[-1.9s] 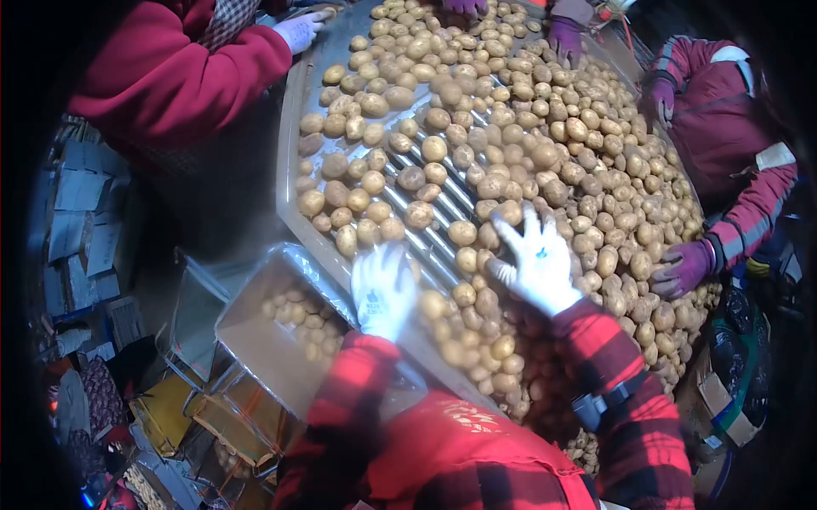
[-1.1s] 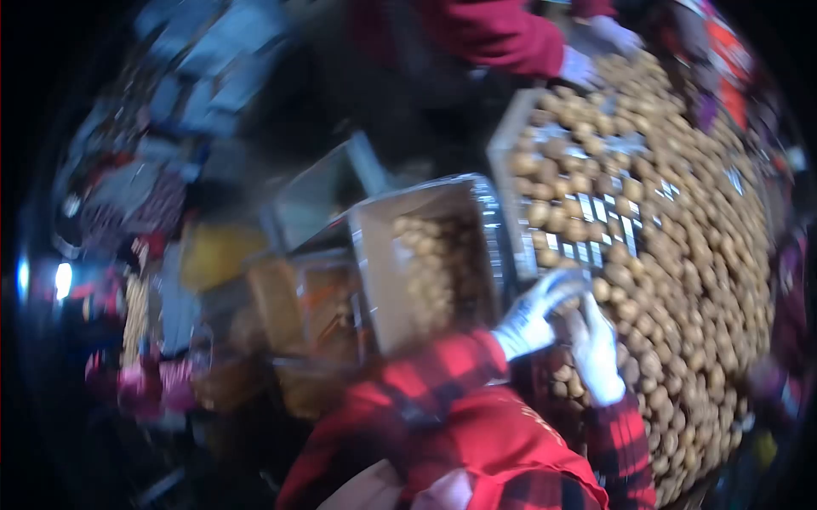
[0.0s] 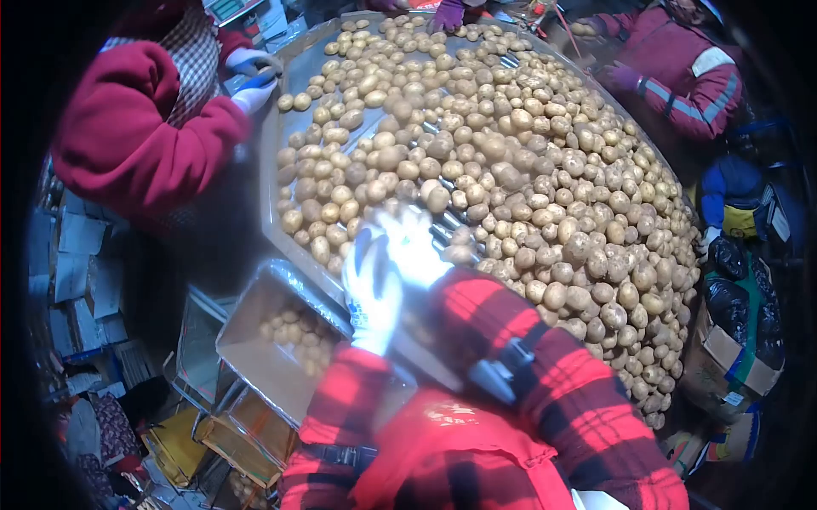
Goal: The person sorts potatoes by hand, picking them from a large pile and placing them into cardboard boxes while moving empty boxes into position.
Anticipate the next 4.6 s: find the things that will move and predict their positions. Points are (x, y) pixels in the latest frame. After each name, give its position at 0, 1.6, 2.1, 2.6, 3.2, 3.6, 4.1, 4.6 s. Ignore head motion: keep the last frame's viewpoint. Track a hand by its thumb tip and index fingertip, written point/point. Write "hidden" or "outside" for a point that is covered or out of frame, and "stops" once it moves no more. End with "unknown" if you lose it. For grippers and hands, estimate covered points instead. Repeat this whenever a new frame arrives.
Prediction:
left hand: (386, 269)/(380, 242) (387, 345)/(386, 312) (343, 309)/(342, 286) (391, 285)/(393, 266) (389, 289)/(388, 269) (392, 288)/(390, 269) (388, 288)/(387, 271) (388, 287)/(393, 270)
right hand: (376, 249)/(372, 219) (447, 307)/(430, 270) (499, 183)/(507, 164) (384, 156)/(403, 120) (507, 136)/(512, 101) (464, 139)/(469, 112) (406, 265)/(398, 245) (521, 189)/(522, 174)

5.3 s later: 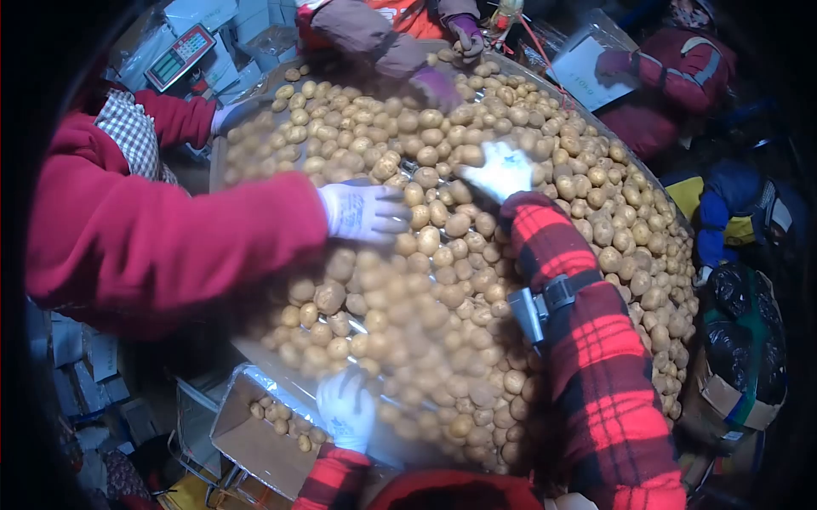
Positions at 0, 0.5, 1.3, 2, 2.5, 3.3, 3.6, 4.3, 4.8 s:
round tan potato: hidden hidden (452, 209) (401, 416) (395, 447) (378, 447) (327, 481) (251, 504) hidden
round tan potato: hidden hidden hidden (450, 195) (418, 418) (401, 422) (313, 454) hidden hidden
left hand: (361, 389)/(362, 372) (358, 390)/(360, 375) (358, 384)/(351, 362) (416, 398)/(416, 354) (401, 426)/(422, 398) (384, 439)/(415, 412) (315, 459)/(320, 429) (229, 492)/(231, 476) outside
right hand: (459, 168)/(483, 145) (369, 361)/(365, 316) (445, 217)/(444, 194) (445, 202)/(450, 179) (413, 286)/(411, 241) (440, 188)/(440, 182) (433, 387)/(425, 370) (399, 506)/(386, 488) (399, 395)/(369, 383)

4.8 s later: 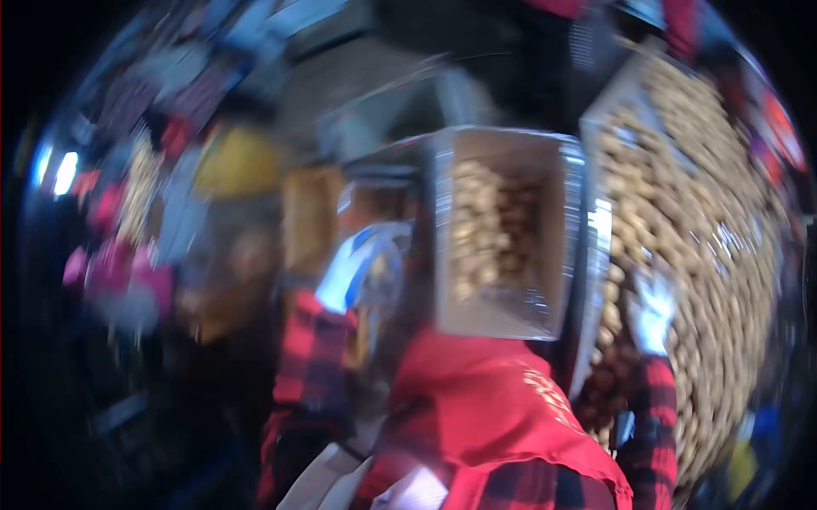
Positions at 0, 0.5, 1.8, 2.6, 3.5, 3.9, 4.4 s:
left hand: (382, 245)/(398, 236) (324, 352)/(325, 357) (625, 210)/(630, 188) (621, 205)/(629, 193) (571, 245)/(567, 234) (652, 286)/(651, 284) (629, 309)/(639, 299)
right hand: (635, 293)/(639, 265) (634, 281)/(642, 256) (708, 221)/(721, 209) (643, 280)/(665, 261) (685, 274)/(688, 266) (679, 275)/(677, 272) (680, 231)/(677, 216)

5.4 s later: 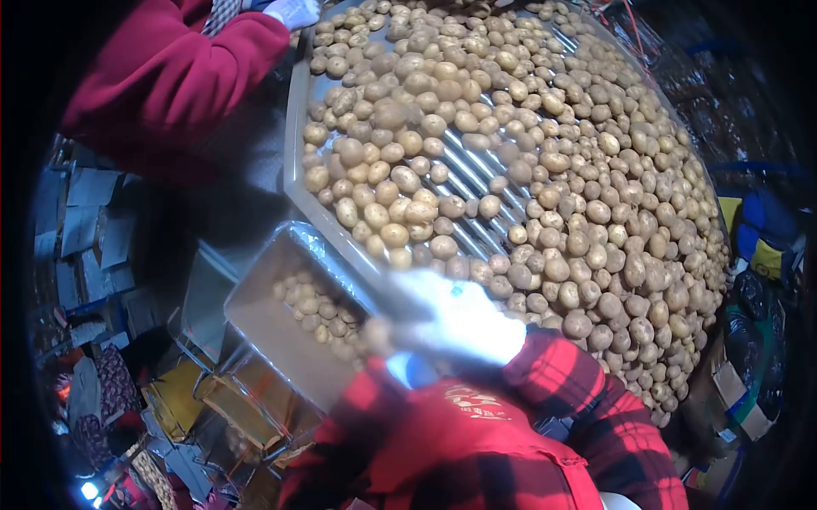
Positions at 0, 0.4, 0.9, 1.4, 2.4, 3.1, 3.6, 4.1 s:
handful of small potatoes: (378, 335) (436, 336) (416, 342) (433, 322) (432, 320) (441, 308) (444, 308) (447, 303)
left hand: (453, 334)/(473, 330) (445, 310)/(461, 292) (422, 327)/(437, 308) (444, 325)/(463, 300) (430, 291)/(449, 288) (436, 285)/(455, 276) (441, 286)/(461, 280) (451, 306)/(467, 281)
right hand: (421, 304)/(414, 269) (467, 213)/(462, 202) (425, 177)/(415, 159) (540, 185)/(541, 161) (500, 229)/(504, 195) (503, 140)/(527, 119) (543, 217)/(553, 186) (531, 127)/(528, 116)

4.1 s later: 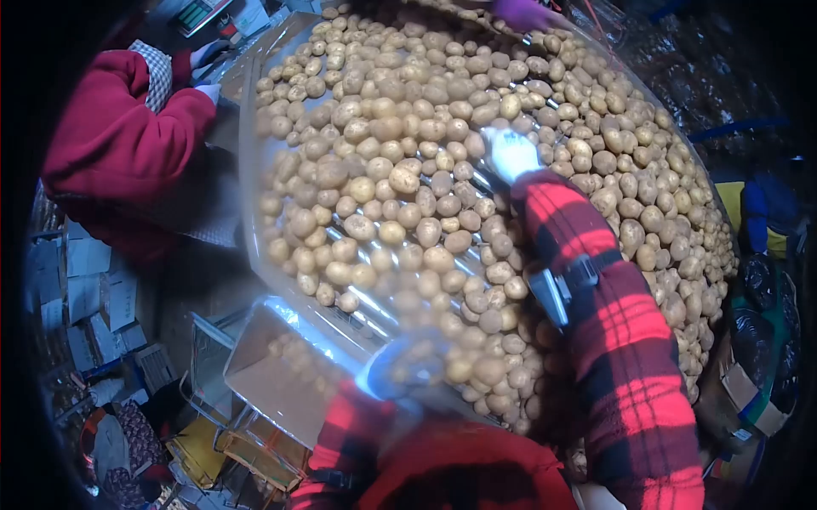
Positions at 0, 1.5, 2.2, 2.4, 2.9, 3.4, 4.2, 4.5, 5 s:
handful of small potatoes: (416, 362) (395, 311) (405, 311) (405, 307) (404, 307) (405, 303) (262, 423) (199, 399) hidden
left hand: (420, 366)/(435, 336) (382, 304)/(414, 278) (373, 295)/(395, 277) (369, 297)/(388, 278) (381, 295)/(405, 277) (375, 291)/(399, 279) (237, 420)/(242, 409) (187, 394)/(190, 394) (309, 385)/(311, 355)
right hand: (489, 149)/(485, 137) (423, 324)/(422, 303) (539, 179)/(536, 174) (536, 160)/(538, 154) (528, 145)/(529, 143) (427, 308)/(424, 286) (407, 397)/(388, 377) (418, 446)/(417, 410) (543, 397)/(550, 377)

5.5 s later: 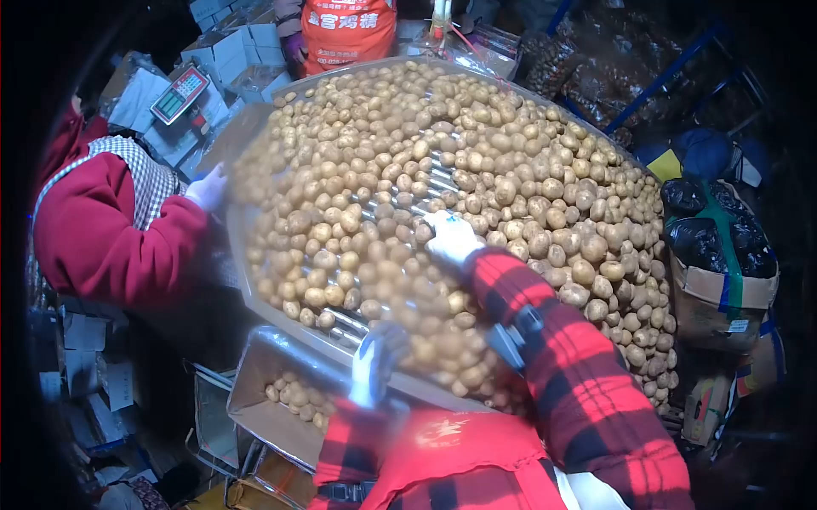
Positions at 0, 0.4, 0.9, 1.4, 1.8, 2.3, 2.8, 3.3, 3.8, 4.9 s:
oval tan potato: hidden hidden hidden hidden hidden (347, 373) (270, 502) hidden hidden hidden
left hand: (378, 338)/(391, 321) (433, 325)/(443, 308) (375, 358)/(376, 341) (377, 336)/(369, 321) (377, 338)/(366, 322) (334, 352)/(345, 332) (295, 508)/outside (279, 486)/(266, 478) (376, 330)/(370, 318) (369, 333)/(363, 317)
right hand: (430, 241)/(425, 230) (453, 297)/(453, 283) (475, 290)/(468, 256) (480, 135)/(474, 112) (475, 128)/(476, 124) (359, 331)/(334, 314) (346, 428)/(326, 414) (401, 430)/(382, 414) (421, 295)/(425, 255) (462, 222)/(456, 190)

